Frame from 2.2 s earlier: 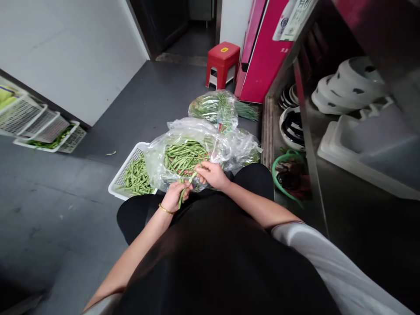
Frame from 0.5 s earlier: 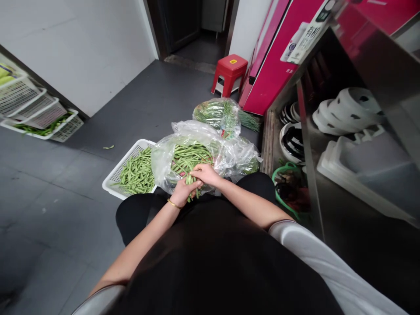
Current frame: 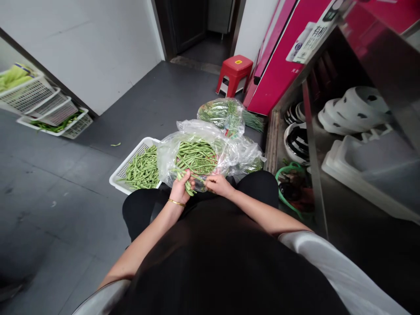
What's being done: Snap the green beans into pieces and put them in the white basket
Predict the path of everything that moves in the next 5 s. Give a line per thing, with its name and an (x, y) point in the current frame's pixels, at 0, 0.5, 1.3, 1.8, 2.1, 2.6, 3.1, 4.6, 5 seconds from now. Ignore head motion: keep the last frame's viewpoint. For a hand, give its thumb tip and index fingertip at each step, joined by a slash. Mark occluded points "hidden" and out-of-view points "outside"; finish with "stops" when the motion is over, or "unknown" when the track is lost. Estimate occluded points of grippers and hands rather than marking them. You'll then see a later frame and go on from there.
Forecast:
bunch of green bean pieces: (186, 184) (193, 196) (196, 194) (192, 191) (186, 188) (192, 189) (193, 198) (194, 188) (182, 187)
single green bean: (198, 177) (205, 178) (203, 192) hidden hidden hidden hidden hidden hidden
left hand: (192, 171)/(193, 173) (208, 193)/(210, 190) (205, 202)/(203, 200) (199, 180)/(199, 182) (194, 179)/(191, 181) (200, 180)/(198, 182) (203, 193)/(204, 193) (204, 196)/(201, 192) (185, 180)/(185, 181)
right hand: (201, 185)/(205, 191) (210, 170)/(207, 175) (209, 202)/(214, 204) (204, 184)/(207, 188) (208, 173)/(210, 172) (208, 192)/(211, 193) (210, 189)/(207, 184) (200, 188)/(205, 192) (197, 175)/(198, 172)

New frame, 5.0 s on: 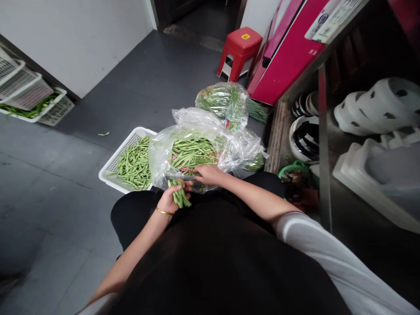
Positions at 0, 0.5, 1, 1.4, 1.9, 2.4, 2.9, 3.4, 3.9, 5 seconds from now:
bunch of green bean pieces: (179, 194) (188, 191) (197, 200) (192, 199) (192, 198) (185, 193) (187, 189) (186, 192) (190, 200) (196, 196)
single green bean: hidden (199, 175) (211, 181) (210, 179) hidden hidden hidden hidden hidden hidden
left hand: (183, 186)/(183, 186) (194, 178)/(198, 179) (210, 197)/(208, 190) (203, 192)/(199, 190) (202, 199)/(200, 193) (194, 189)/(193, 185) (196, 182)/(193, 181) (194, 182)/(187, 182) (198, 194)/(193, 188) (205, 204)/(202, 195)
right hand: (195, 178)/(197, 173) (203, 171)/(202, 170) (211, 197)/(209, 192) (204, 191)/(206, 191) (205, 196)/(210, 194) (202, 171)/(208, 172) (200, 183)/(203, 184) (200, 201)/(208, 208) (208, 227)/(219, 228) (210, 197)/(211, 199)

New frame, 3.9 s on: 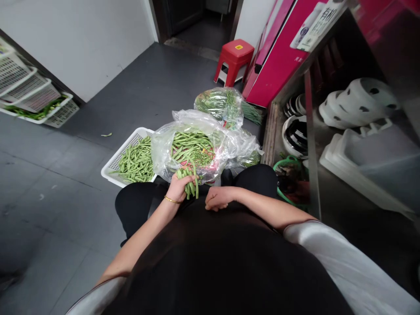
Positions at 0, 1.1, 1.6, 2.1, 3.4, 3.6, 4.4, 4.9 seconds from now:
bunch of green bean pieces: (188, 183) (194, 182) (126, 165) (123, 149) hidden hidden hidden hidden
bunch of green bean pieces: hidden hidden hidden hidden (193, 174) (193, 176) (204, 172) (198, 178)
left hand: (196, 178)/(191, 173) (203, 188)/(200, 181) (128, 153)/(126, 153) (126, 137)/(125, 140) (194, 169)/(194, 171) (196, 171)/(196, 173) (201, 185)/(200, 192) (201, 178)/(198, 186)
right hand: (205, 208)/(216, 209) (207, 184)/(208, 186) (201, 176)/(205, 185) (205, 181)/(210, 189) (210, 176)/(206, 178) (203, 187)/(209, 190) (207, 161)/(211, 166) (202, 183)/(208, 183)

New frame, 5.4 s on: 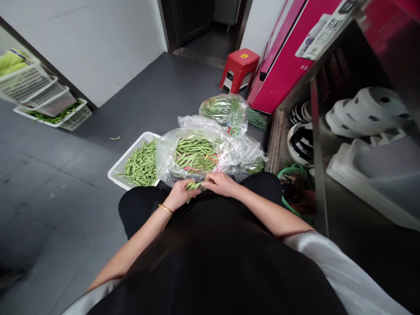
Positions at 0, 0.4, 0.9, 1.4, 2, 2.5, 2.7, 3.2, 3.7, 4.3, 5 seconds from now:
bunch of green bean pieces: (193, 186) (193, 190) (182, 184) (191, 181) (194, 193) (189, 195) (181, 190) (194, 191) (189, 189) (169, 174) (193, 186)
clear plastic bag of green beans: (194, 156) (194, 156) (194, 156) (194, 156) (194, 156) (194, 156) (194, 156) (194, 156) (194, 156) (183, 152) (189, 156)
single green bean: hidden hidden hidden (194, 174) (204, 181) (203, 180) (198, 189) (200, 192) hidden hidden hidden
left hand: (204, 191)/(197, 191) (200, 194)/(198, 192) (191, 179)/(187, 183) (198, 172)/(198, 174) (203, 189)/(203, 194) (201, 186)/(199, 192) (188, 175)/(187, 183) (202, 189)/(196, 193) (200, 185)/(195, 184) (171, 162)/(171, 161) (205, 180)/(202, 178)
right hand: (200, 187)/(206, 190) (201, 181)/(204, 192) (203, 153)/(207, 155) (199, 191)/(201, 192) (204, 168)/(210, 172) (204, 173)/(209, 177) (196, 192)/(201, 192) (206, 198)/(206, 194) (200, 178)/(201, 179) (194, 161)/(194, 160) (211, 206)/(214, 204)

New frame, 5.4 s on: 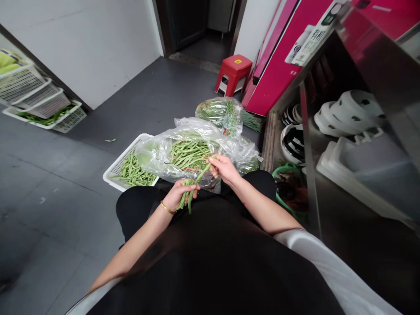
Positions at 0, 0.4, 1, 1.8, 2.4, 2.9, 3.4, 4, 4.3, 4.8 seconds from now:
bunch of green bean pieces: (186, 193) (181, 195) (180, 194) (184, 189) (188, 195) (183, 187) (179, 188) (186, 182) (191, 189) (183, 188)
single green bean: hidden hidden hidden hidden hidden hidden hidden (192, 166) (201, 169) (197, 183)
left hand: (198, 187)/(199, 189) (189, 186)/(189, 190) (188, 180)/(188, 187) (195, 183)/(192, 179) (199, 191)/(196, 187) (191, 184)/(191, 175) (188, 180)/(187, 183) (196, 176)/(194, 175) (203, 188)/(197, 185) (193, 183)/(190, 182)
right hand: (208, 157)/(206, 162) (210, 169)/(210, 175) (214, 156)/(214, 164) (200, 182)/(201, 185) (200, 190)/(202, 192) (198, 193)/(200, 193) (185, 153)/(186, 152) (212, 205)/(214, 204) (197, 176)/(202, 180) (197, 197)/(201, 197)

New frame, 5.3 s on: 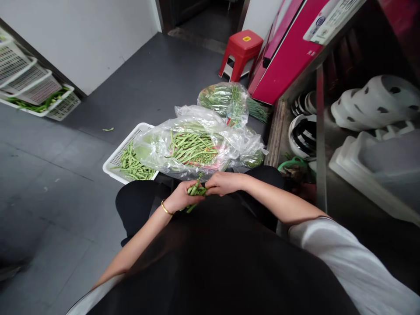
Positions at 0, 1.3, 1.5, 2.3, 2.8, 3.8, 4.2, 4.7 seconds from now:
bunch of green bean pieces: (195, 191) (185, 180) (190, 179) (176, 177) (189, 181) (178, 182) (193, 176) (193, 189)
single green bean: hidden (194, 166) (201, 171) (197, 180) hidden hidden hidden hidden
single green bean: hidden hidden hidden hidden hidden hidden (198, 165) (206, 179)
left hand: (205, 200)/(201, 194) (191, 171)/(192, 173) (197, 171)/(195, 173) (182, 171)/(181, 167) (198, 187)/(195, 182) (184, 175)/(187, 172) (198, 166)/(197, 166) (204, 195)/(201, 185)
right hand: (207, 194)/(214, 198) (195, 172)/(191, 173) (204, 175)/(202, 177) (197, 177)/(199, 180) (200, 181)/(204, 181) (180, 144)/(181, 145) (204, 177)/(202, 179) (203, 168)/(206, 175)

